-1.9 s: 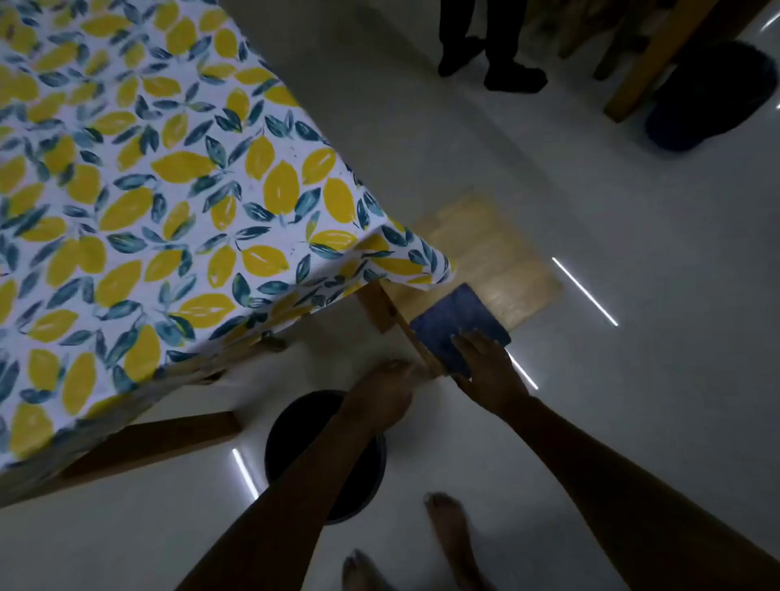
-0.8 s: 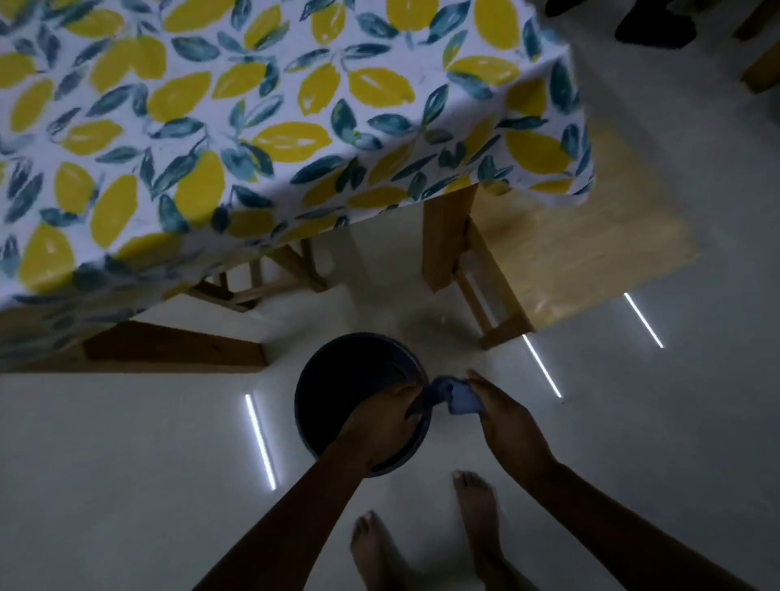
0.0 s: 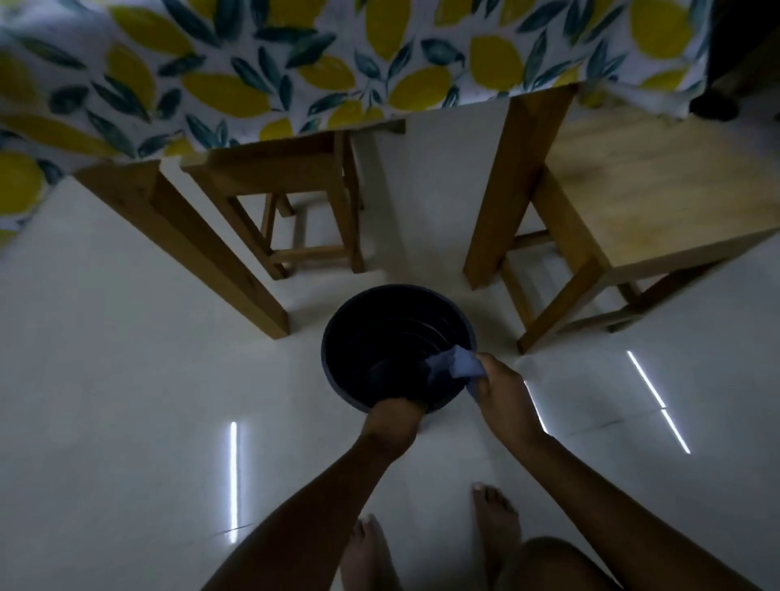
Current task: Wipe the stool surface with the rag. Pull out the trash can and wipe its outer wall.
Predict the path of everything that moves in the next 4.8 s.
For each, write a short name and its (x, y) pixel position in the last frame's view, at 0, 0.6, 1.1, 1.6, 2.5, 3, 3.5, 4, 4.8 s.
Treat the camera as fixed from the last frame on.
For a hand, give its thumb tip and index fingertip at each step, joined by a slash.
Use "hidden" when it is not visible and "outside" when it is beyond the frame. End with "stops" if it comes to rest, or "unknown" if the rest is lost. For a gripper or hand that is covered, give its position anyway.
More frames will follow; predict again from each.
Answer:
blue rag: (456, 366) (439, 374) (440, 408) (435, 403) (427, 374) (449, 381) (444, 385) (430, 360) (433, 358)
black plastic trash can: (399, 350) (424, 436) (416, 423) (419, 423) (419, 421) (426, 407) (431, 399) (429, 396) (432, 388)
left hand: (410, 415)/(414, 404) (388, 372)/(386, 390) (388, 364)/(382, 386) (379, 371)/(375, 386) (384, 363)/(381, 382) (411, 333)/(404, 354) (401, 342)/(402, 351) (402, 338)/(404, 349) (395, 353)/(395, 360)
right hand: (484, 377)/(469, 363) (436, 391)/(434, 386) (431, 416)/(437, 386) (407, 424)/(408, 387) (425, 370)/(430, 352) (446, 373)/(450, 351) (426, 399)/(425, 366) (427, 362)/(427, 336) (432, 360)/(430, 333)

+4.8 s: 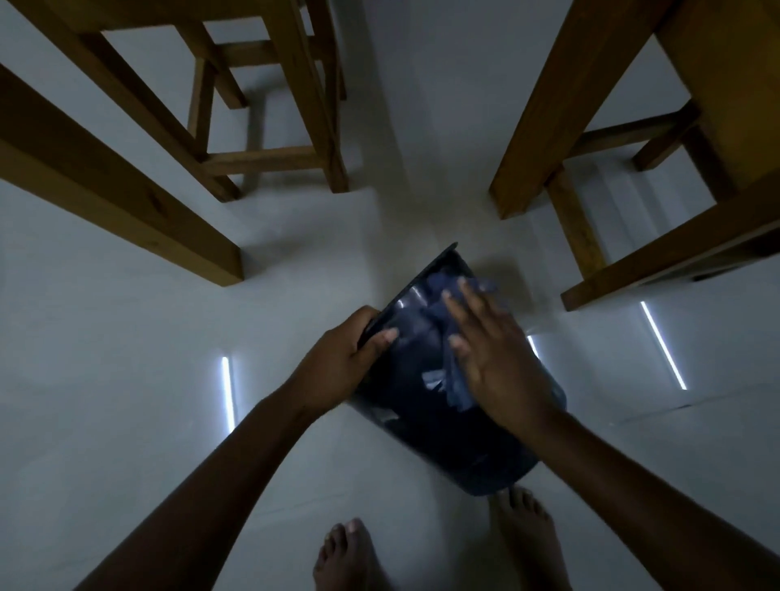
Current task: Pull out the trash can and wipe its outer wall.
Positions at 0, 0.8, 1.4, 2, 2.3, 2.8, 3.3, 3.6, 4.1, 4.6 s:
blue rag: (455, 331) (458, 347) (475, 379) (455, 358) (473, 380) (451, 354) (461, 344) (459, 347) (444, 353) (462, 356)
black plastic trash can: (451, 378) (441, 386) (444, 383) (443, 389) (447, 385) (446, 382) (446, 382) (449, 377) (433, 387) (435, 385)
left hand: (392, 326)/(391, 336) (402, 296)/(390, 324) (406, 294)/(393, 321) (403, 304)/(396, 320) (410, 296)/(399, 310) (412, 293)/(403, 311) (412, 291)/(405, 311) (407, 299)/(404, 313) (402, 289)/(390, 313) (404, 282)/(393, 306)
right hand: (452, 336)/(451, 289) (438, 366)/(435, 315) (444, 391)/(442, 341) (438, 374)/(431, 325) (444, 397)/(441, 346) (430, 378)/(420, 333) (458, 341)/(457, 298) (444, 361)/(433, 316) (426, 377)/(415, 331) (462, 353)/(461, 311)

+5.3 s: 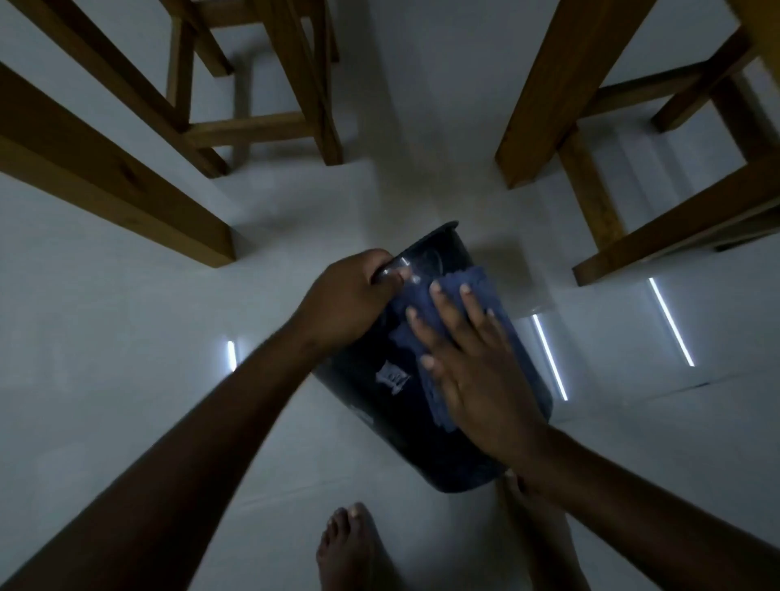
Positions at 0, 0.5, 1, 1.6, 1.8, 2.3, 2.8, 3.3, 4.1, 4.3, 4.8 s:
blue rag: (448, 335) (454, 324) (478, 343) (468, 347) (482, 327) (482, 360) (462, 358) (460, 340) (457, 344) (491, 332) (479, 351)
left hand: (405, 260)/(396, 288) (408, 273)/(397, 300) (414, 266)/(400, 295) (410, 280)/(402, 293) (382, 299)/(373, 317) (400, 267)/(395, 290) (402, 266)/(396, 287) (406, 263)/(401, 285) (399, 276)/(394, 301) (406, 269)/(399, 296) (408, 267)/(399, 296)
right hand: (428, 352)/(416, 303) (444, 338)/(433, 289) (474, 347)/(472, 300) (443, 361)/(432, 312) (482, 325)/(480, 277) (450, 374)/(448, 323) (430, 397)/(416, 345) (439, 359)/(429, 310) (432, 379)/(418, 328) (493, 313)/(492, 272) (453, 370)/(444, 323)

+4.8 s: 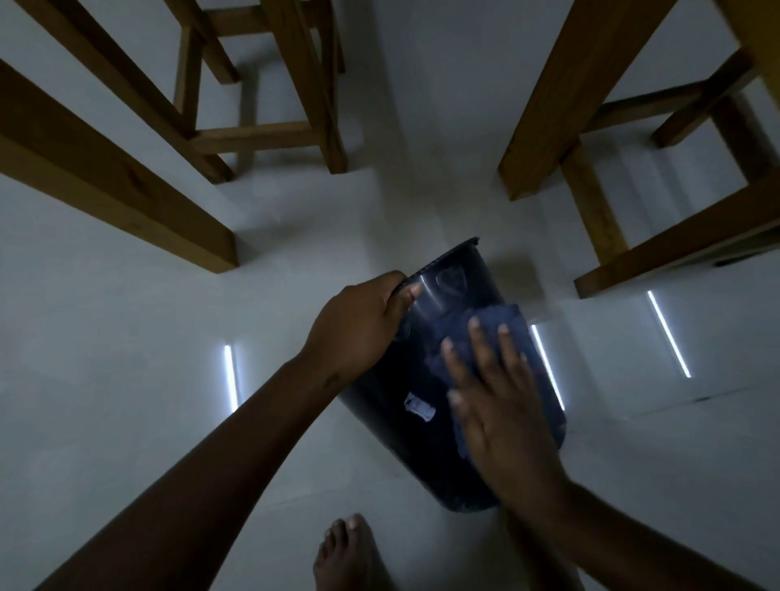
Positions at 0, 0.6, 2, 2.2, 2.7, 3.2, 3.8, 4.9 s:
blue rag: (483, 363) (475, 336) (495, 356) (465, 355) (479, 350) (465, 345) (491, 336) (484, 327)
left hand: (413, 278)/(403, 307) (416, 278)/(406, 313) (426, 275)/(415, 298) (424, 273)/(413, 293) (428, 283)/(420, 300) (415, 285)/(411, 307) (419, 273)/(415, 297) (403, 283)/(402, 305)
right hand: (457, 382)/(448, 335) (463, 343)/(460, 294) (481, 362)/(478, 314) (435, 413)/(411, 364) (456, 375)/(444, 328) (439, 395)/(421, 342) (464, 345)/(456, 297) (469, 337)/(468, 291)

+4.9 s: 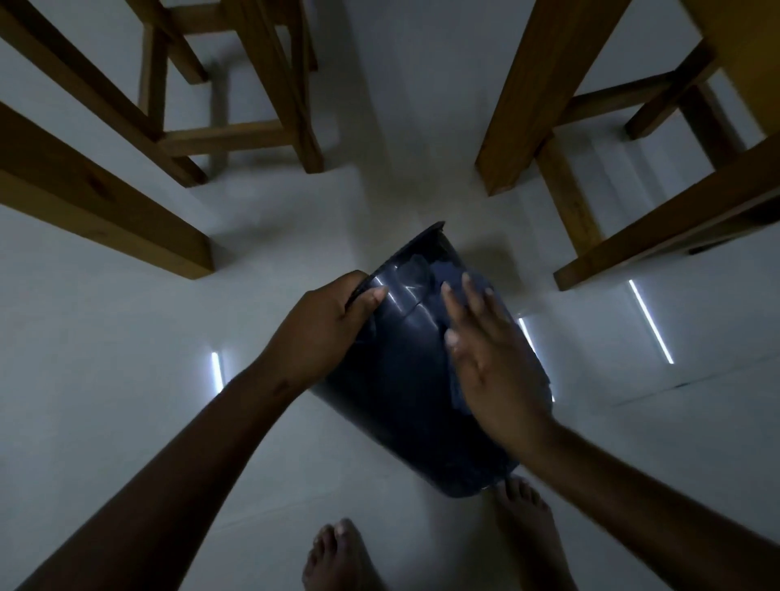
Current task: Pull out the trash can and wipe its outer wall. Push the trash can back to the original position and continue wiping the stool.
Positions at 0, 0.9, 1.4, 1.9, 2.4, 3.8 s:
blue rag: (463, 323) (449, 340) (433, 355) (453, 307) (511, 338) hidden
black plastic trash can: (429, 368) (419, 370) (414, 370) (408, 372) (357, 337) (483, 323)
left hand: (379, 282)/(379, 304) (376, 273)/(374, 308) (373, 275)/(371, 308) (354, 289)/(356, 319) (370, 305)/(341, 322) outside
right hand: (449, 334)/(446, 287) (418, 375)/(406, 322) (396, 413)/(383, 355) (453, 303)/(450, 271) (524, 308)/(503, 295) unknown

